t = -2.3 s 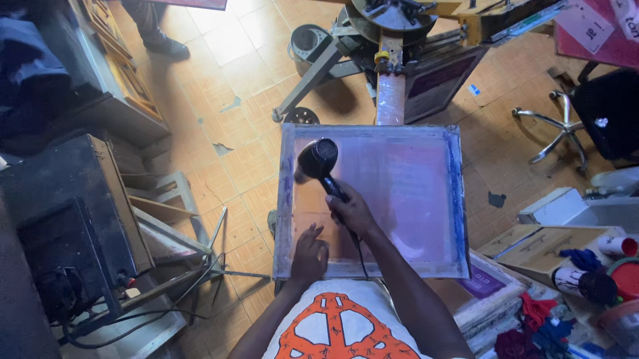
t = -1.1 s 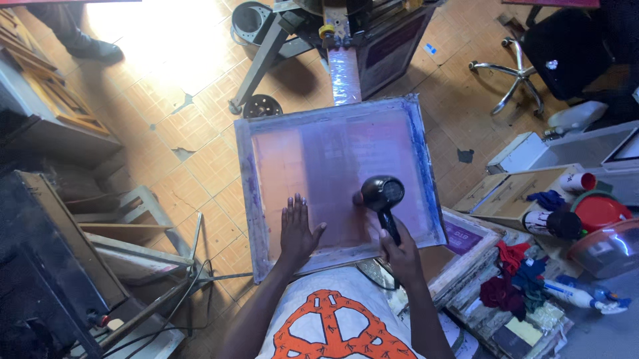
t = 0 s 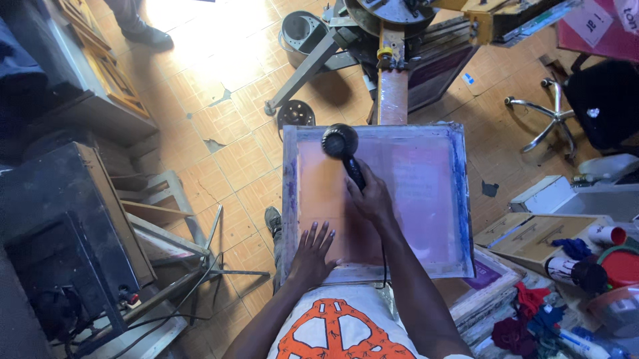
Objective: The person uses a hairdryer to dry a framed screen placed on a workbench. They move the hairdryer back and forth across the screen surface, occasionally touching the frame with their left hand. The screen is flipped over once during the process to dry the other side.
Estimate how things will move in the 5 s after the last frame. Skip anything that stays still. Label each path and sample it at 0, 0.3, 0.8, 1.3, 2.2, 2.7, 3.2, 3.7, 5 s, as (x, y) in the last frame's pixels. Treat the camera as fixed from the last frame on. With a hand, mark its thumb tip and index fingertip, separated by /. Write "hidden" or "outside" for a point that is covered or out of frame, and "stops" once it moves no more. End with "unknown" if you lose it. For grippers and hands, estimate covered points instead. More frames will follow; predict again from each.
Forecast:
black hairdryer: (341, 147) (313, 150) (342, 171) (352, 185) (424, 241) (426, 243) (417, 217) (407, 169) (334, 173)
left hand: (341, 263)/(333, 233) (341, 262)/(333, 232) (338, 273)/(331, 242) (337, 285)/(334, 257) (350, 256)/(333, 227) (349, 263)/(332, 230) (335, 262)/(312, 235) (329, 259)/(307, 235) (331, 263)/(321, 237)
right hand: (346, 180)/(352, 157) (322, 184)/(326, 162) (348, 207)/(350, 187) (360, 222)/(359, 208) (423, 280)/(424, 262) (424, 283)/(425, 263) (412, 254)/(409, 248) (403, 205)/(405, 192) (346, 208)/(342, 192)

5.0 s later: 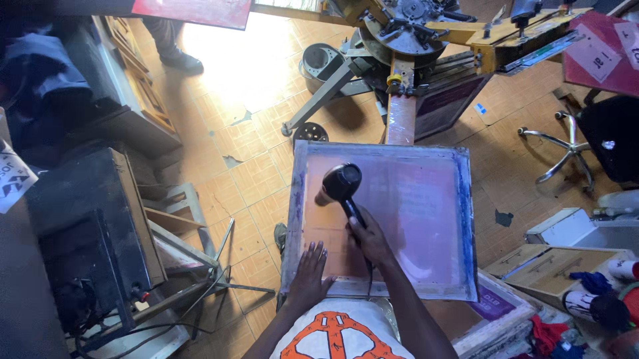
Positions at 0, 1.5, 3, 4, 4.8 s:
black hairdryer: (341, 185) (366, 232) (403, 165) (352, 241) (435, 244)
left hand: (335, 277)/(326, 249) (317, 251)/(312, 243) (348, 281)/(335, 250) (330, 299)/(324, 278) (320, 293)/(338, 261)
right hand: (351, 219)/(348, 205) (368, 275)/(370, 255) (397, 201)/(406, 182) (362, 283)/(361, 260) (429, 284)/(438, 264)

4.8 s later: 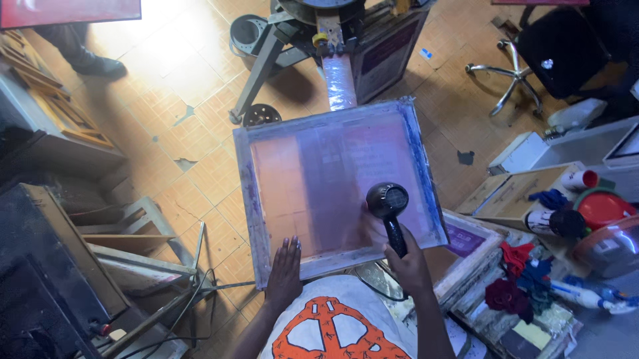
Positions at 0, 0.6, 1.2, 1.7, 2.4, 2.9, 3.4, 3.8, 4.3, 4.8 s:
black hairdryer: (386, 204) (341, 128) (304, 223) (346, 231) (378, 224) (366, 154) (298, 126) (280, 147) (300, 211) (308, 226)
left hand: (291, 278)/(299, 244) (304, 272)/(312, 256) (279, 258)/(278, 251) (305, 231)/(308, 213) (330, 241)/(310, 217) (318, 275)/(309, 245) (285, 277)/(285, 269) (280, 277)/(281, 271) (281, 266)/(283, 259) (282, 261)/(282, 255)
right hand: (386, 245)/(393, 223) (341, 169)/(353, 146) (323, 262)/(321, 237) (356, 277)/(355, 251) (378, 266)/(385, 242) (362, 194)/(369, 175) (304, 166)/(308, 145) (292, 185)/(293, 162) (320, 250)/(318, 230) (328, 266)/(322, 240)

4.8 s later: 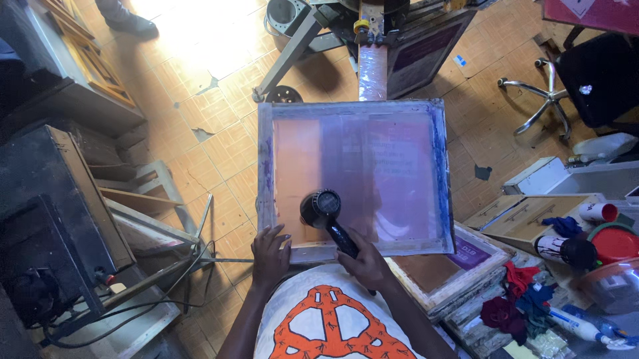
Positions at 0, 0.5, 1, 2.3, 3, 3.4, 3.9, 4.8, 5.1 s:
black hairdryer: (323, 211) (327, 221) (359, 207) (340, 113) (372, 170) (377, 220) (401, 229) (401, 146) (389, 121)
left hand: (289, 243)/(290, 237) (285, 241)/(288, 244) (304, 225)/(305, 237) (326, 240)/(309, 213) (329, 237)/(313, 214) (339, 237)/(331, 212) (345, 239)/(336, 213) (330, 238)/(316, 216) (317, 242)/(305, 220)
right hand: (337, 254)/(334, 228) (342, 263)/(340, 235) (362, 252)/(370, 224) (341, 151)/(351, 128) (367, 210)/(373, 190) (376, 263)/(383, 238) (395, 270)/(401, 248) (389, 186)/(395, 170) (377, 161)/(387, 144)

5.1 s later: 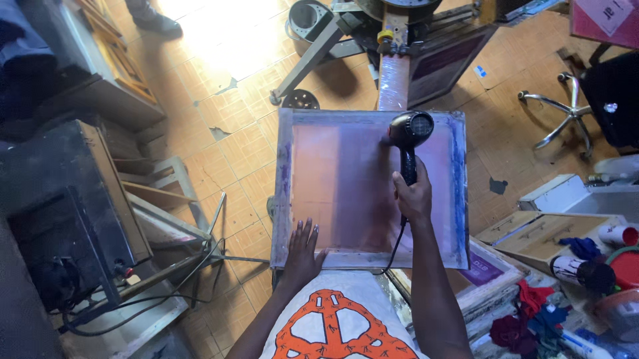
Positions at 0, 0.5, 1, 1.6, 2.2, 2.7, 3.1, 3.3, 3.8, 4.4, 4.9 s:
black hairdryer: (408, 134) (343, 121) (305, 134) (303, 191) (307, 229) (344, 230) (386, 228) (394, 230) (415, 225) (407, 192) (408, 158)
left hand: (329, 250)/(318, 227) (325, 255)/(317, 228) (318, 270)/(319, 246) (309, 276)/(309, 263) (276, 259)/(279, 252) (307, 240)/(305, 230) (338, 243)/(320, 211) (342, 246)/(320, 210) (342, 246)/(322, 212) (333, 264)/(320, 231) (317, 256)/(315, 241)
right hand: (394, 174)/(405, 156) (341, 161)/(350, 141) (310, 175)/(316, 154) (315, 233)/(316, 208) (323, 271)/(323, 245) (355, 275)/(356, 246) (386, 273)/(393, 244) (392, 275)/(399, 248) (408, 268)/(416, 248) (399, 230)/(406, 213) (396, 196)/(409, 178)

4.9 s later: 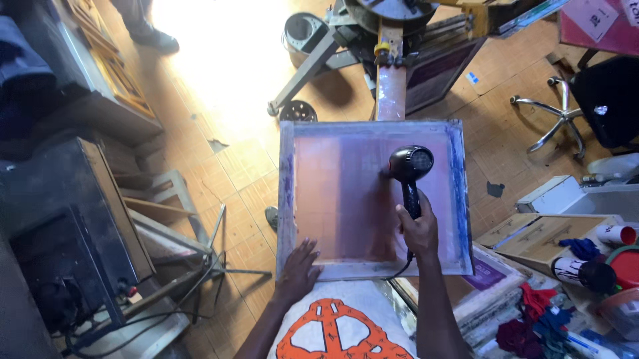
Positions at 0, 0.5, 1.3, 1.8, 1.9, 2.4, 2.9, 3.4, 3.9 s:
black hairdryer: (409, 168) (384, 132) (308, 134) (312, 192) (313, 202) (318, 227) (346, 225) (388, 235) (437, 235)
left hand: (322, 267)/(319, 251) (319, 262)/(319, 251) (330, 256)/(319, 231) (329, 268)/(318, 242) (325, 269)/(315, 246) (294, 267)/(284, 255) (301, 236)/(303, 228) (336, 272)/(328, 237) (323, 272)/(338, 254)
right hand: (399, 205)/(410, 187) (382, 171)/(394, 151) (314, 175)/(317, 153) (322, 232)/(324, 210) (323, 242)/(324, 219) (334, 267)/(332, 255) (354, 266)/(354, 246) (394, 280)/(398, 253) (425, 282)/(427, 266)

